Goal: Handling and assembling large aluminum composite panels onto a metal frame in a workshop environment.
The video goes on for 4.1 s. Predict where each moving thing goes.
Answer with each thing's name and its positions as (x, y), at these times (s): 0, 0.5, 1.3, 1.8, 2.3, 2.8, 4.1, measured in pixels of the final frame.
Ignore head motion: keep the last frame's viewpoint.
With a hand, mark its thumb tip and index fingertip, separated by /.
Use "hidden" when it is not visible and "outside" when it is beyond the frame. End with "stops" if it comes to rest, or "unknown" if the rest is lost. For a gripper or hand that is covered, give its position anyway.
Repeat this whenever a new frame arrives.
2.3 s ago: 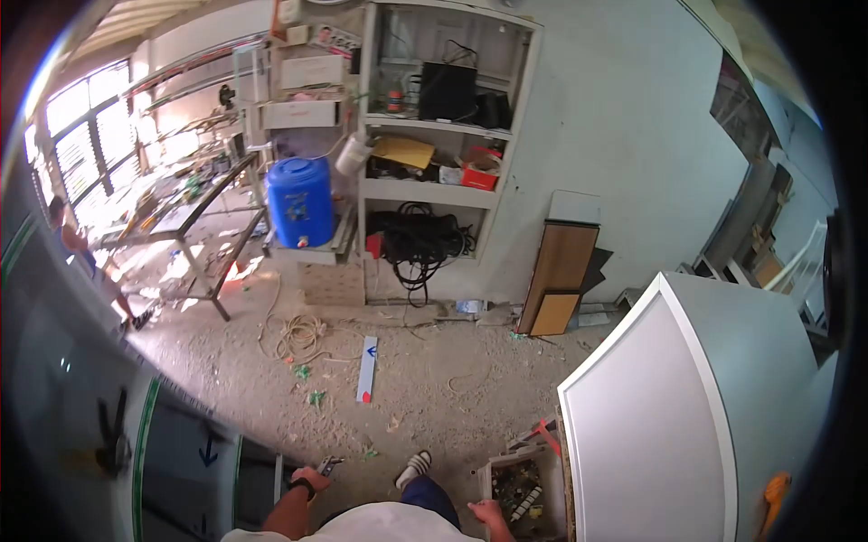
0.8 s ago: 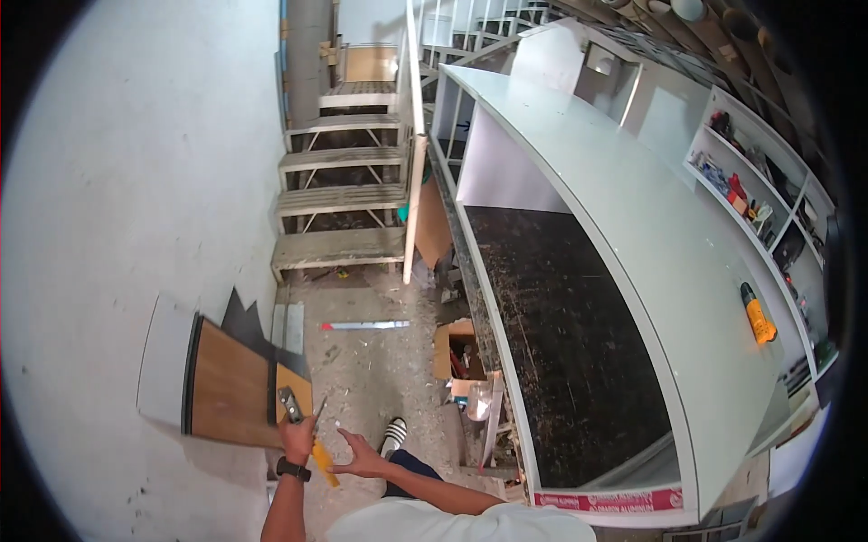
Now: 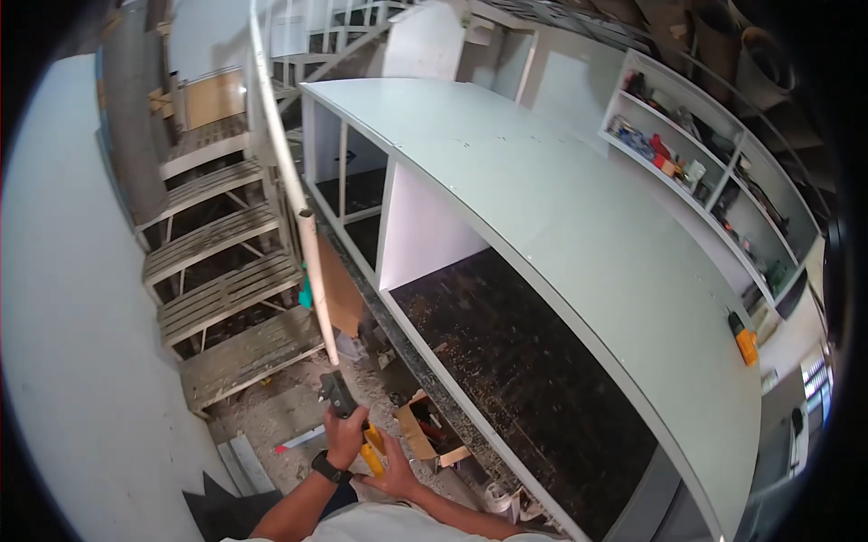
hand riveter with yellow handles: (355, 427) (508, 402) (668, 295) (587, 161) (529, 128) (531, 135) (523, 133)
left hand: (361, 411)/(362, 414) (407, 320)/(416, 287) (493, 160)/(500, 155) (486, 119)/(479, 113) (492, 108)/(504, 107) (506, 130)/(527, 125) (498, 123)/(520, 118)
right hand: (358, 471)/(374, 433) (443, 435)/(507, 412) (637, 354)/(687, 330) (590, 219)/(606, 151) (558, 152)/(551, 116) (546, 151)/(544, 123) (549, 151)/(540, 124)

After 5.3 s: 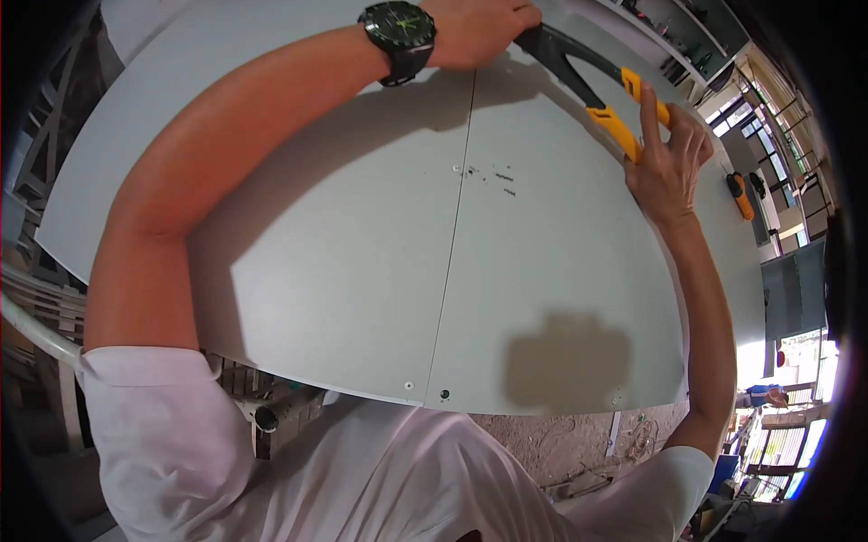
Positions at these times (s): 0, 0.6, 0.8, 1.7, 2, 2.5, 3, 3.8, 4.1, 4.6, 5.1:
hand riveter with yellow handles: (586, 79) (598, 97) (597, 107) (581, 86) (603, 112) (585, 89) (633, 107) (621, 97) (568, 82) (620, 98) hidden
left hand: (501, 35)/(518, 27) (646, 88)/(614, 79) (644, 89)/(608, 77) (615, 57)/(610, 42) (600, 140)/(666, 98) (601, 119)/(633, 107) (606, 127)/(658, 69) (599, 116)/(654, 79) (563, 105)/(608, 89) (590, 102)/(637, 80) (768, 122)/(805, 189)
right hand: (641, 137)/(638, 81) (648, 131)/(643, 85) (642, 146)/(632, 92) (641, 148)/(634, 91) (634, 142)/(646, 108) (643, 140)/(645, 140) (667, 137)/(693, 92) (665, 134)/(676, 113) (616, 146)/(616, 125) (659, 136)/(690, 91) (763, 174)/(771, 181)

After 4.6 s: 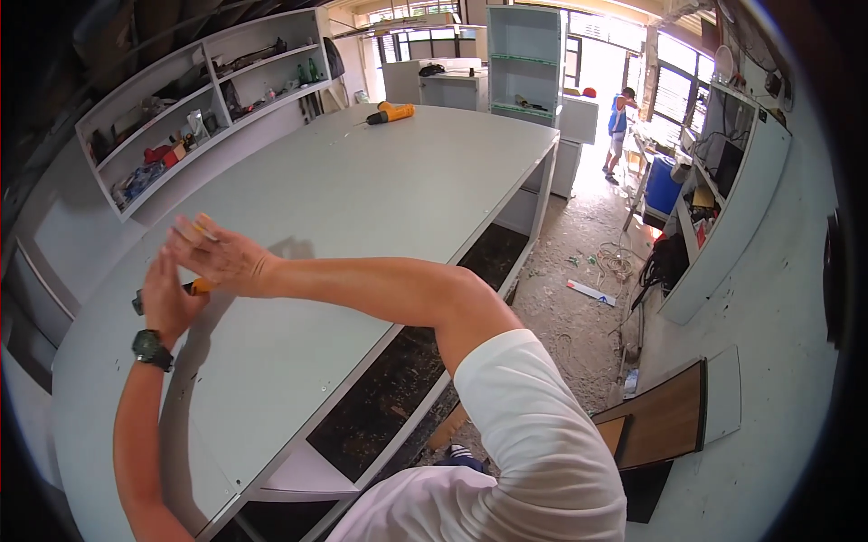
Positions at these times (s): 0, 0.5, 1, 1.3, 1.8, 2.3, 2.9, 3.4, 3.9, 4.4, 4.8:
hand riveter with yellow handles: (183, 278) (174, 153) (601, 121) (641, 301) (587, 446) (587, 430) (585, 436) (606, 373) (603, 135) (492, 138) (473, 130)
left hand: (195, 286)/(185, 250) (191, 180)/(221, 157) (281, 94)/(358, 52) (288, 141)/(320, 98) (489, 379)/(493, 357) (521, 424)/(509, 412) (530, 375)/(521, 368) (552, 332)/(541, 329) (575, 298)/(566, 295) (575, 254)/(567, 254) (571, 241)/(561, 243)
right hand: (209, 260)/(170, 244) (215, 201)/(235, 178) (618, 187)/(617, 194) (650, 290)/(655, 291) (606, 452)/(608, 443) (607, 472)/(610, 469) (585, 440)/(589, 436) (610, 374)/(614, 377) (617, 158)/(619, 153) (536, 132)/(536, 123) (516, 112)/(513, 106)

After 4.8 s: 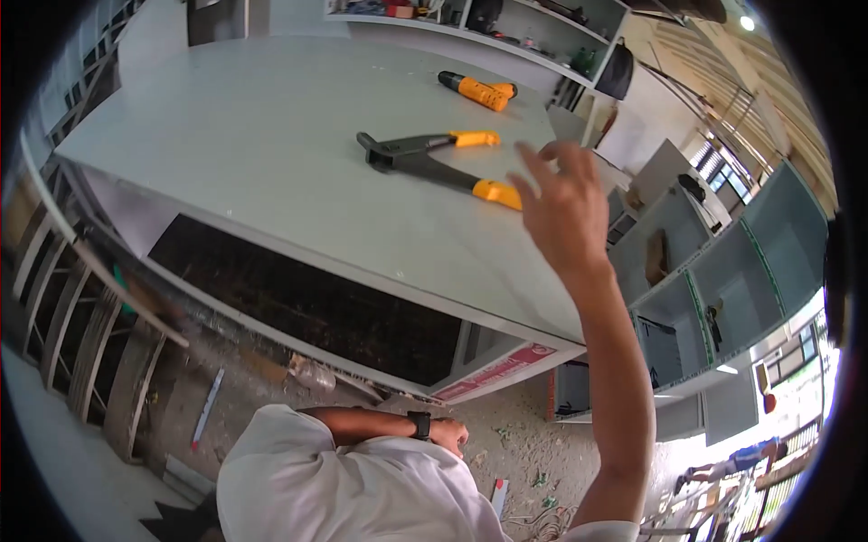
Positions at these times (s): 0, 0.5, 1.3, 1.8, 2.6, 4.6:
left hand: (458, 458)/(459, 444) (483, 452)/(473, 443) (541, 384)/(532, 379) (503, 369)/(490, 374) (510, 272)/(503, 277) (509, 183)/(504, 188)
right hand: (524, 182)/(525, 159) (722, 491)/(734, 493) (678, 360)/(679, 358) (590, 354)/(590, 354) (585, 284)/(586, 287) (544, 109)/(545, 106)

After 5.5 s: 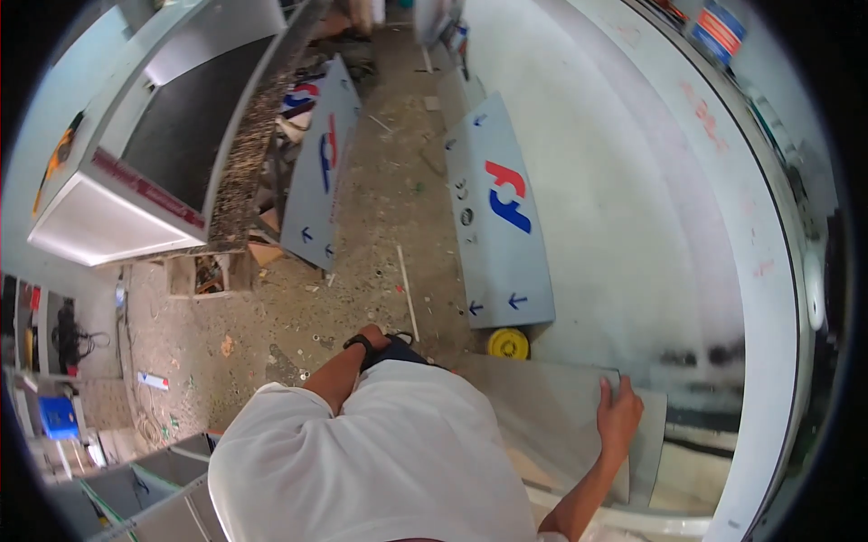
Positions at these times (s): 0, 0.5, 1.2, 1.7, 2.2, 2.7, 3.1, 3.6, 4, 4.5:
long aluminum composite panel with printed film: (549, 420) (548, 403) (548, 340) (507, 232) (460, 175) (405, 157) (360, 208) (341, 225) (318, 163) (265, 130)
left hand: (388, 341)/(377, 342) (380, 347)/(364, 347) (400, 340)/(388, 338) (500, 290)/(479, 240) (414, 191)/(418, 171) (310, 177)/(312, 155) (303, 168)/(295, 167) (296, 166)/(285, 173) (259, 184)/(237, 190) (223, 154)/(213, 162)
right hand: (607, 385)/(618, 383) (617, 365)/(622, 376) (621, 317)/(627, 337) (531, 114)/(542, 138) (462, 58)/(469, 72) (394, 56)/(397, 52) (383, 113)/(376, 102) (366, 119)/(373, 107) (309, 45)/(316, 27) (228, 17)/(226, 7)

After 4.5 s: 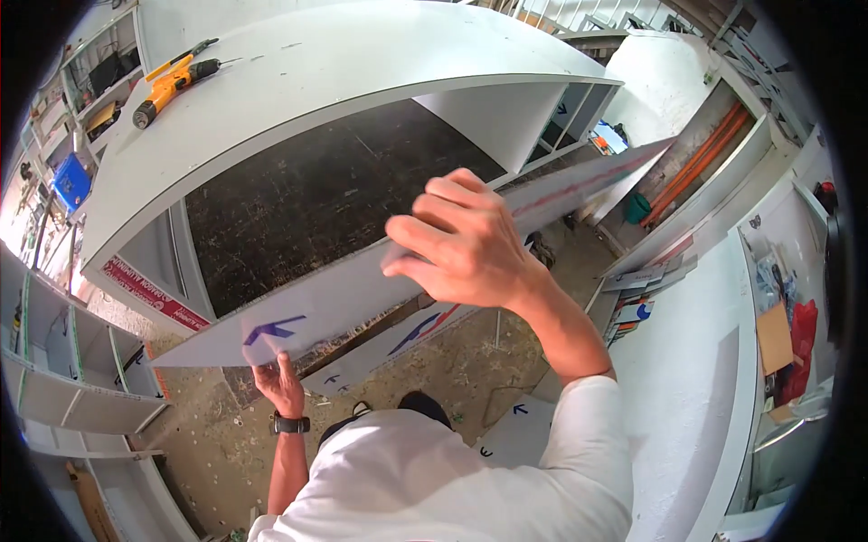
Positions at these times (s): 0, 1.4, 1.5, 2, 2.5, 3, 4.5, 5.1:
long aluminum composite panel with printed film: (387, 282) (407, 200) (427, 192) (412, 193) (395, 200) (372, 195) (372, 187) (413, 163)
left hand: (279, 354)/(267, 344) (260, 314)/(225, 326) (259, 310)/(222, 322) (266, 295)/(225, 314) (265, 296)/(227, 309) (253, 263)/(209, 284) (306, 148)/(259, 134) (257, 167)/(231, 144)
right hand: (397, 248)/(403, 237) (488, 151)/(487, 119) (485, 150)/(494, 124) (482, 143)/(492, 118) (505, 141)/(519, 122) (520, 122)/(531, 107) (487, 117)/(499, 94) (470, 118)/(494, 92)

